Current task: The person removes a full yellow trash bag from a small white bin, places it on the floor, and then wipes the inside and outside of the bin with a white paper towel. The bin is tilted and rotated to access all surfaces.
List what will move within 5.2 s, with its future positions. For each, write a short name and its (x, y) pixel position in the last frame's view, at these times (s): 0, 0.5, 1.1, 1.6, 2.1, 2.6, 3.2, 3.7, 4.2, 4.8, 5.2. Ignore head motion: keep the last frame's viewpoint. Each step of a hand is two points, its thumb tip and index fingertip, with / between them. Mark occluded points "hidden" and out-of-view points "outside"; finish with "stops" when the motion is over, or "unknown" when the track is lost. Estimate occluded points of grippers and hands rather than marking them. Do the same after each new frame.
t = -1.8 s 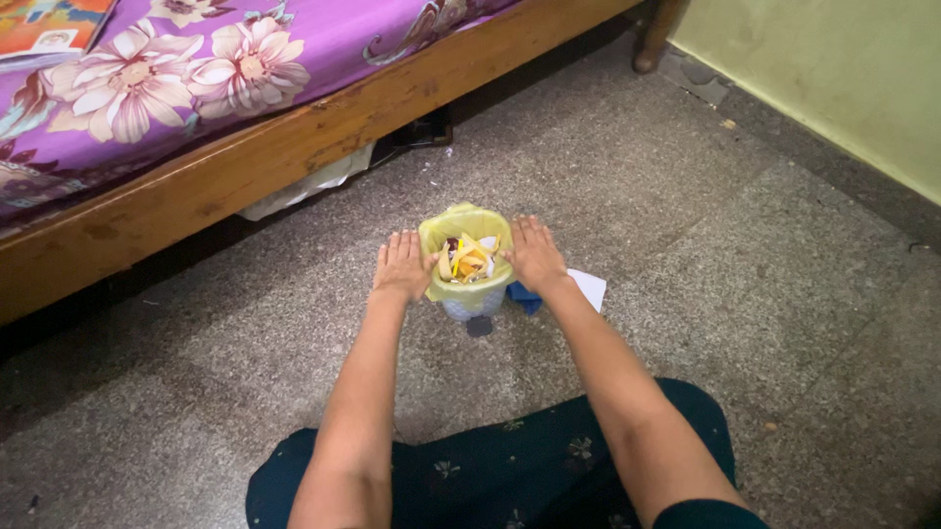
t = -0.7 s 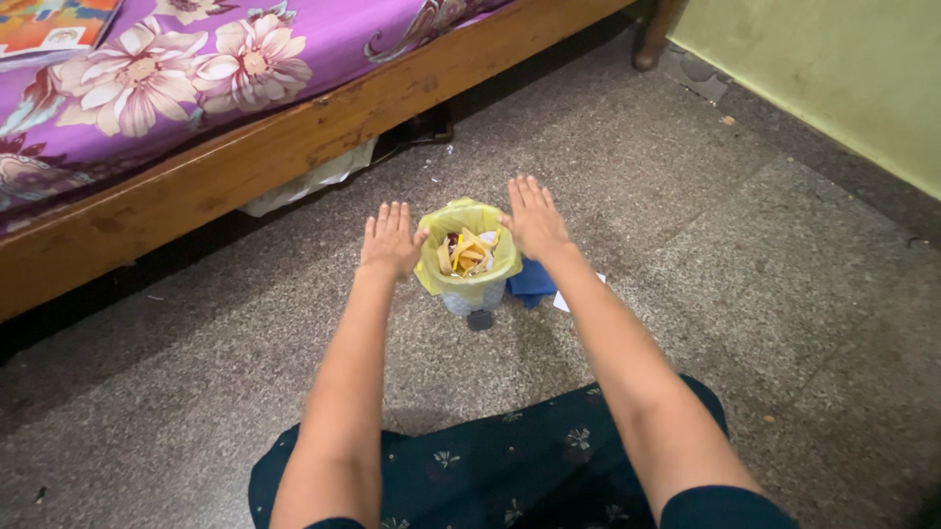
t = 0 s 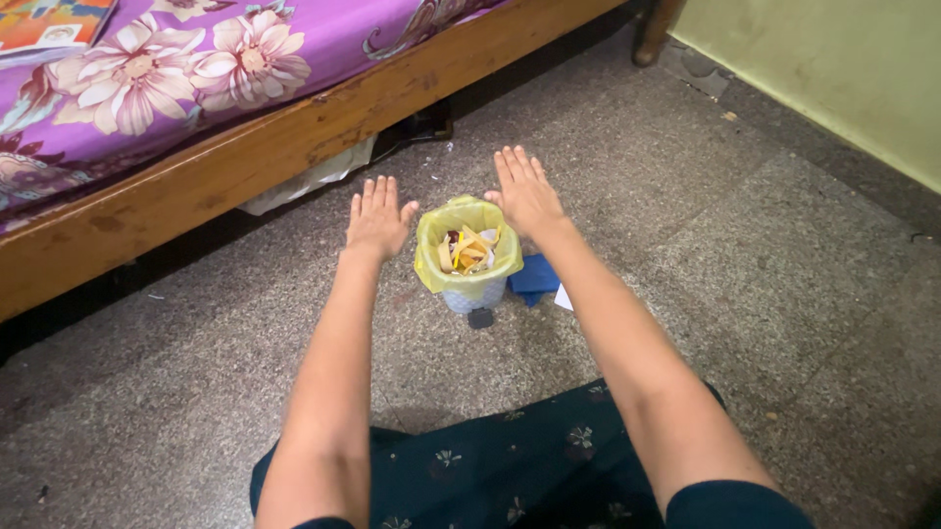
left hand: (414, 202)/(389, 176) (432, 246)/(407, 216) (441, 271)/(419, 242) (436, 266)/(410, 266) (436, 265)/(438, 276) (438, 267)/(439, 273) (422, 258)/(418, 251) (435, 265)/(425, 253) (438, 259)/(436, 250) (438, 256)/(427, 241) (448, 248)/(428, 238)
right hand: (487, 194)/(500, 152) (492, 226)/(503, 188) (492, 253)/(503, 222) (492, 258)/(498, 233) (520, 235)/(528, 242) (522, 255)/(520, 259) (520, 232)/(521, 228) (511, 245)/(511, 237) (517, 238)/(516, 232) (514, 222)/(519, 221) (499, 224)/(519, 218)

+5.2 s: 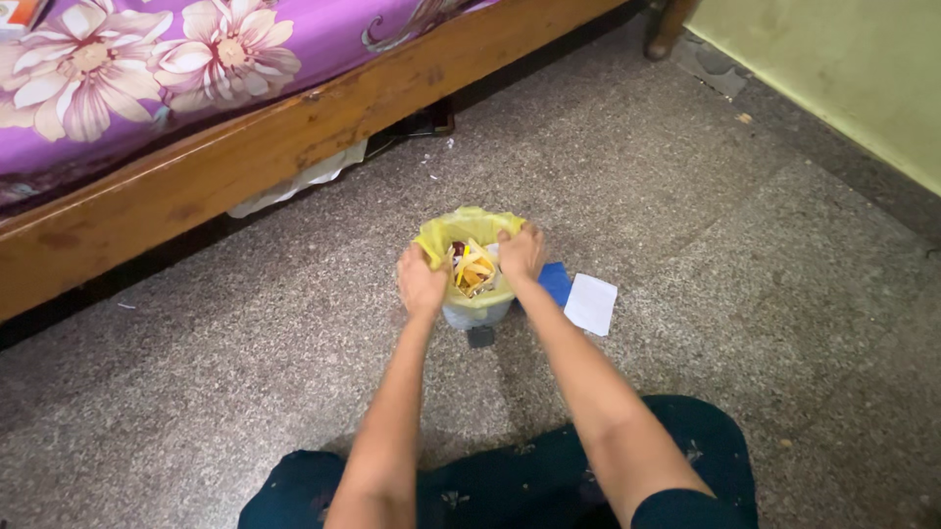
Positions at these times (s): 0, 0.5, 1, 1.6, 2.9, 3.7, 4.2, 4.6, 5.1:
yellow trash bag with scraps: (470, 257) (473, 255) (473, 252) (470, 253) (469, 254) (469, 249) (469, 241) (469, 230) (455, 207)
left hand: (447, 260)/(424, 248) (445, 250)/(424, 250) (439, 260)/(426, 250) (434, 259)/(419, 252) (415, 239)/(420, 235) (398, 228)/(406, 225) (393, 212)/(401, 206) (384, 197)/(395, 192) (343, 168)/(358, 160)
right hand: (502, 232)/(524, 225) (512, 240)/(518, 232) (513, 240)/(511, 226) (511, 237)/(511, 220) (519, 219)/(521, 207) (538, 188)/(530, 180) (547, 166)/(537, 162) (559, 147)/(549, 143) (571, 111)/(559, 100)

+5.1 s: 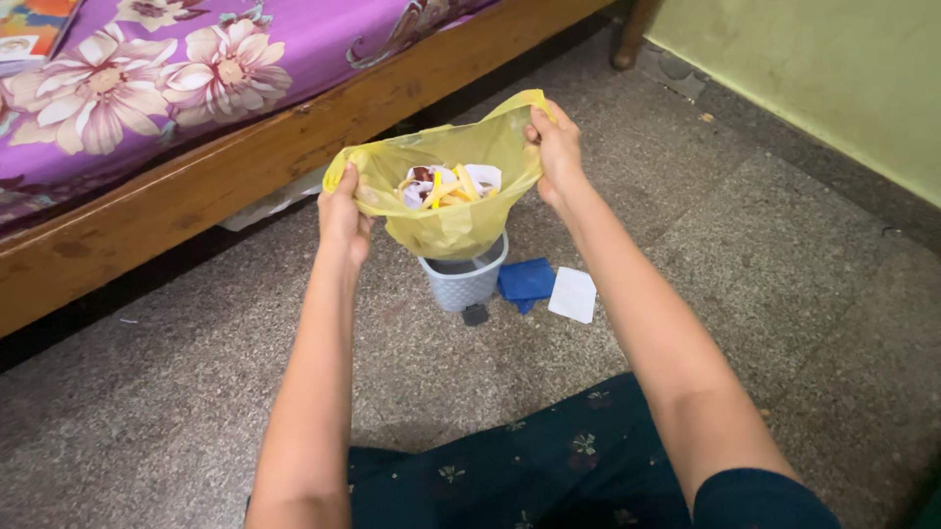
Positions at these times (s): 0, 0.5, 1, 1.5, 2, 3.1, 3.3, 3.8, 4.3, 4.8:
yellow trash bag with scraps: (444, 191) (391, 199) (337, 241) (332, 284) (340, 306) (337, 309) stops
left hand: (350, 165)/(361, 160) (287, 188)/(302, 178) (241, 238)/(252, 226) (266, 288)/(268, 274) (283, 319)/(283, 308) (271, 302)/(239, 307) (270, 305)/(230, 310) (322, 283)/(298, 271) (409, 247)/(398, 235) (447, 259)/(433, 245)
right hand: (535, 109)/(524, 101) (479, 115)/(466, 107) (394, 161)/(384, 158) (368, 215)/(361, 216) (377, 249)/(377, 258) (366, 251)/(391, 222) (374, 253)/(397, 234) (394, 239)/(409, 226) (466, 221)/(473, 208) (527, 237)/(531, 229)

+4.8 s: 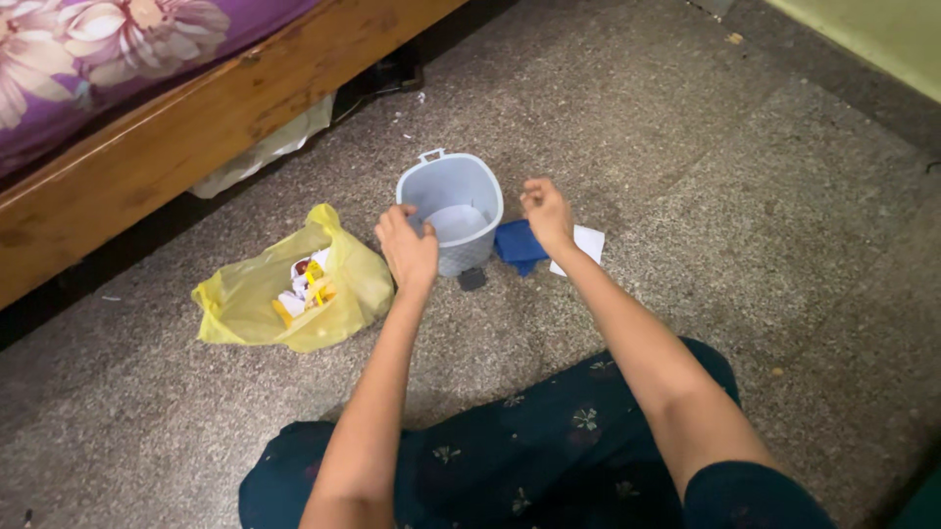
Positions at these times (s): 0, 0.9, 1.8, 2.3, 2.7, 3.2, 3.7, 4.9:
yellow trash bag with scraps: (297, 291) (297, 291) (297, 291) (297, 291) (304, 280) (337, 275) (326, 267) (305, 271)
folded blue plastic bag: (519, 244) (530, 228) (554, 227) stops
left hand: (427, 227)/(410, 211) (502, 252)/(499, 229) (417, 236)/(407, 219) (205, 292)/(186, 290) (212, 319)/(246, 295) (267, 271)/(306, 257) (281, 292)/(283, 286) (353, 221)/(319, 214)
right hand: (524, 195)/(528, 186) (511, 277)/(513, 242) (493, 198)/(493, 186) (373, 241)/(367, 225) (360, 261)/(383, 238) (382, 255)/(393, 248) (389, 251)/(392, 246) (388, 210)/(379, 220)

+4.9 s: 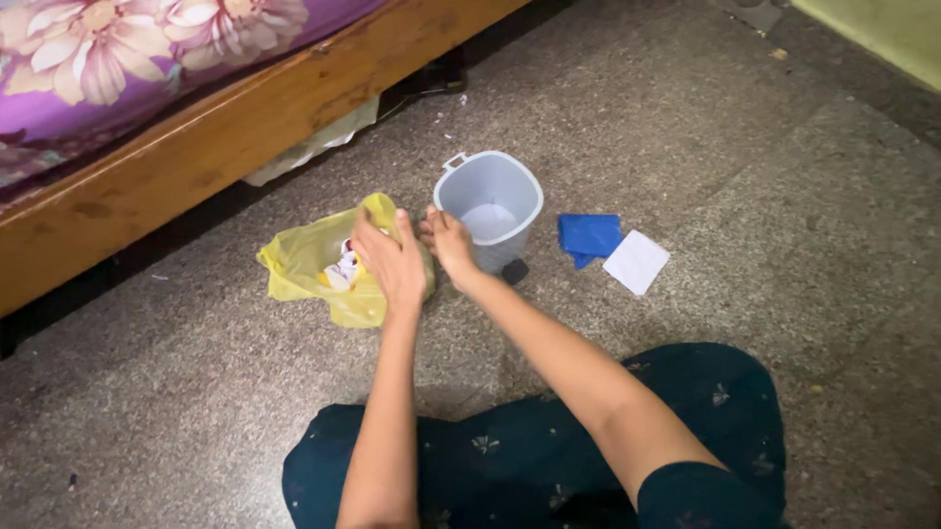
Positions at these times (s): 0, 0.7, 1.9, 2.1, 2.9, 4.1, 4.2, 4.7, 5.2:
small white pedal bin: (488, 209) (488, 209) (486, 205) (481, 211) (503, 243) (512, 248) (507, 249) (511, 242) (513, 235)
white paper towel: (637, 262) (637, 262) (641, 242) (615, 193) (491, 274) (488, 269) (483, 271) (489, 251) (507, 206)
left hand: (404, 217)/(369, 210) (547, 234)/(531, 213) (459, 214)/(426, 196) (451, 224)/(438, 201) (466, 226)/(477, 197) (481, 230)/(498, 201) (481, 226)/(499, 199) (484, 223)/(498, 194) (489, 211)/(503, 187)
right hand: (431, 209)/(422, 218) (581, 206)/(579, 200) (627, 256)/(635, 249) (610, 210)/(622, 202) (498, 285)/(484, 275) (487, 280)/(476, 271) (490, 277)/(473, 268) (493, 252)/(484, 243) (498, 235)/(487, 209)

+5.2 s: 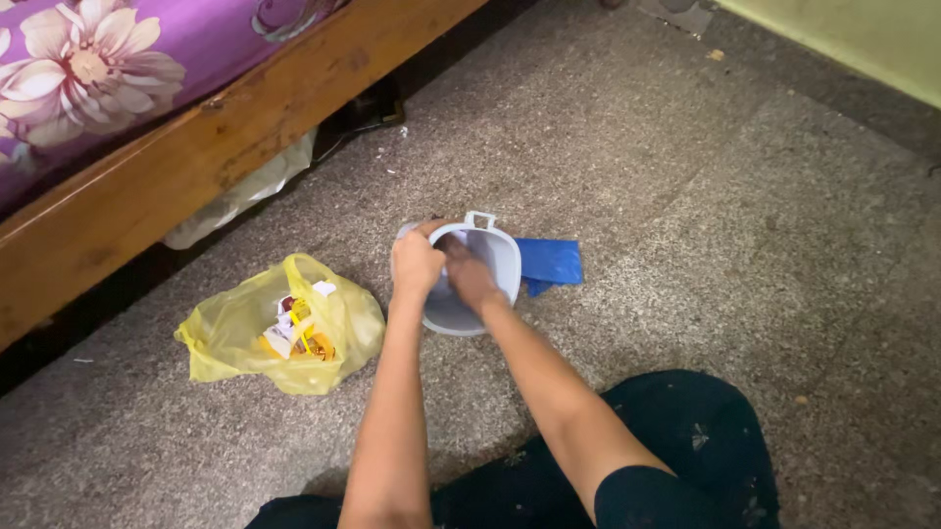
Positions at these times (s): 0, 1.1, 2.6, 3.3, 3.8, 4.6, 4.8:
white paper towel: (456, 241) (452, 282) (452, 311) (471, 319) (433, 331) (457, 309) (479, 289)
left hand: (433, 251)/(447, 222) (443, 248)/(462, 222) (438, 260)/(455, 228) (431, 260)/(444, 227) (416, 279)/(430, 237) (422, 263)/(437, 237) (423, 263)/(438, 239)
right hand: (454, 270)/(438, 243) (457, 295)/(450, 296) (437, 332)/(438, 312) (479, 344)/(457, 314) (433, 341)/(423, 310) (455, 318)/(446, 313) (460, 311)/(464, 304)

